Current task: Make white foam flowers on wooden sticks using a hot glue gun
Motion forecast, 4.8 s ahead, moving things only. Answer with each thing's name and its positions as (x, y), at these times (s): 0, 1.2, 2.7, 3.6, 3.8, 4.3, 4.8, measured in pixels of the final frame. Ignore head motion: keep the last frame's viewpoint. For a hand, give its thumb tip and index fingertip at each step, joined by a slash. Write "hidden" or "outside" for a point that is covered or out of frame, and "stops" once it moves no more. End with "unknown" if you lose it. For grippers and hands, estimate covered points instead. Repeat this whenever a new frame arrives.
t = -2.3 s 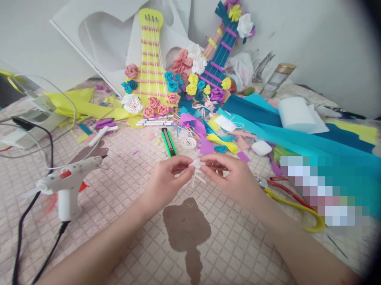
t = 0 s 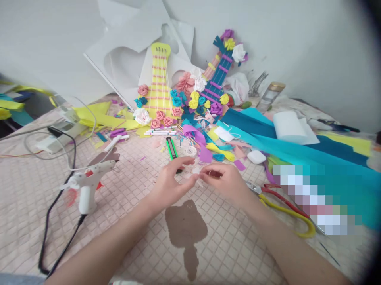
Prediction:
white hot glue gun: (88, 180) (90, 180) (167, 229) stops
white foam flower: (195, 169) (190, 181) (182, 187) stops
left hand: (196, 175)/(196, 163) (105, 185)/(100, 192) (156, 221)/(162, 222) (158, 221)/(160, 225) stops
right hand: (202, 175)/(200, 179) (199, 178)/(197, 178) (192, 187)/(190, 188) stops

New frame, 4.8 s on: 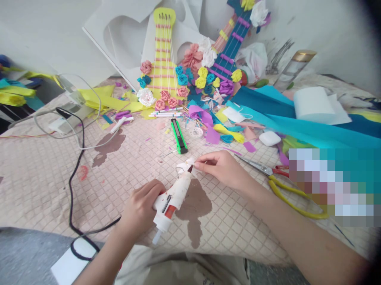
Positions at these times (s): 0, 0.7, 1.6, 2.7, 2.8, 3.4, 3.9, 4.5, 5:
white hot glue gun: (171, 200) (171, 200) (170, 199) (168, 198) (169, 198) (166, 199) (101, 156) (105, 147) (105, 148)
left hand: (163, 195)/(166, 199) (163, 195)/(165, 200) (162, 193)/(164, 199) (161, 193)/(165, 193) (161, 193)/(166, 193) (159, 193)/(165, 192) (123, 161)/(123, 166) (114, 159)/(108, 167) (153, 190)/(153, 170)

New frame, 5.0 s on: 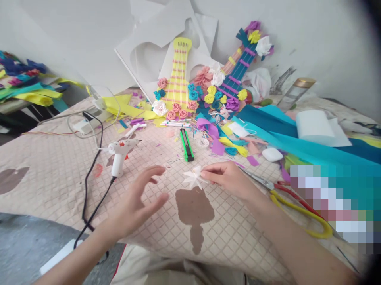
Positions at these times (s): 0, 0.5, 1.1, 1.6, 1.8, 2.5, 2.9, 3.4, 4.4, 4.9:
white foam flower: (195, 177) (197, 173) (196, 173) (195, 174) (195, 174) (196, 174) (196, 173) (193, 167) (189, 161) (189, 162)
left hand: (163, 192)/(164, 174) (205, 182)/(203, 180) (204, 181)/(203, 179) (202, 179)/(202, 181) (202, 179)/(201, 182) (202, 178)/(201, 182) (201, 177)/(202, 177) (198, 171)/(199, 171) (193, 165)/(193, 166) (193, 164)/(193, 164)
right hand: (202, 175)/(200, 178) (204, 172)/(200, 175) (204, 173)/(201, 174) (203, 173)/(200, 174) (203, 174)/(200, 174) (202, 175)/(203, 173) (202, 175)/(203, 172) (205, 170)/(202, 167) stops

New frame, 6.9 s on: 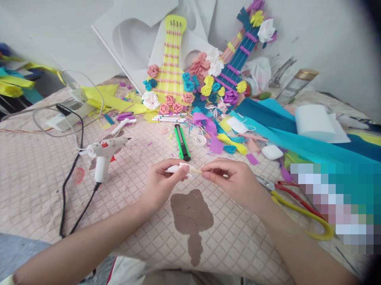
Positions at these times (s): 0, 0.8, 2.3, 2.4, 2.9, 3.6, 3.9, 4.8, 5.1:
white foam flower: (181, 168) (182, 169) (182, 168) (184, 165) (186, 161) (186, 165) (186, 166) (187, 163) (183, 166)
left hand: (189, 167)/(187, 167) (190, 168)/(189, 168) (190, 168)/(188, 167) (188, 165)/(188, 162) (176, 158)/(176, 159) (180, 163)/(183, 167) (179, 163)/(182, 167) (178, 160)/(181, 162) (190, 163)/(190, 162)

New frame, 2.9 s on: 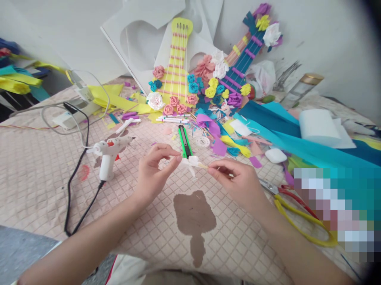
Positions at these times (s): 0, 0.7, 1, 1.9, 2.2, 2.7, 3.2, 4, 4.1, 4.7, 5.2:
white foam flower: (190, 162) (190, 166) (190, 166) (191, 164) (187, 167) (185, 170) (170, 160) (191, 170) (192, 173) (197, 171) (197, 171)
thin wooden stick: (204, 165) (201, 168) (200, 169) (202, 167) (200, 169) (200, 170) (210, 161) hidden hidden hidden hidden
left hand: (181, 159)/(181, 159) (184, 164)/(187, 167) (183, 164)/(186, 167) (183, 160)/(185, 162) (194, 164)/(194, 163) (194, 165)/(193, 171) (186, 157)/(184, 164) (195, 176)/(198, 159) (195, 178)/(198, 162) (193, 170)/(194, 170) (194, 171)/(194, 173)
right hand: (211, 169)/(209, 171) (209, 172)/(204, 174) (208, 172)/(203, 174) (210, 171)/(205, 172) (207, 172)/(204, 174) (206, 172)/(204, 174) (216, 165)/(215, 168) (202, 176)/(200, 174) (200, 179)/(199, 176) (204, 175)/(202, 176) (203, 177)/(201, 176)

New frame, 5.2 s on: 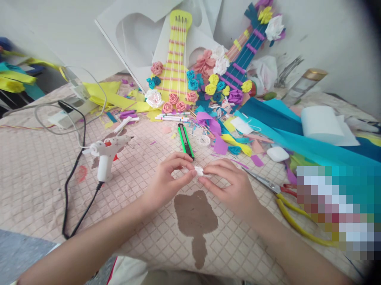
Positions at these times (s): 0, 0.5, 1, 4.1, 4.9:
white foam flower: (198, 171) (199, 172) (198, 176) (204, 145) (195, 156)
thin wooden stick: hidden hidden hidden (213, 174) (206, 155)
left hand: (195, 171)/(195, 174) (196, 171)/(194, 177) (196, 173)/(194, 179) (206, 150)/(203, 147) (198, 159)/(198, 153)
right hand: (204, 177)/(202, 176) (206, 174)/(203, 175) (206, 178)/(202, 179) (223, 177)/(219, 166) (210, 157)/(207, 159)

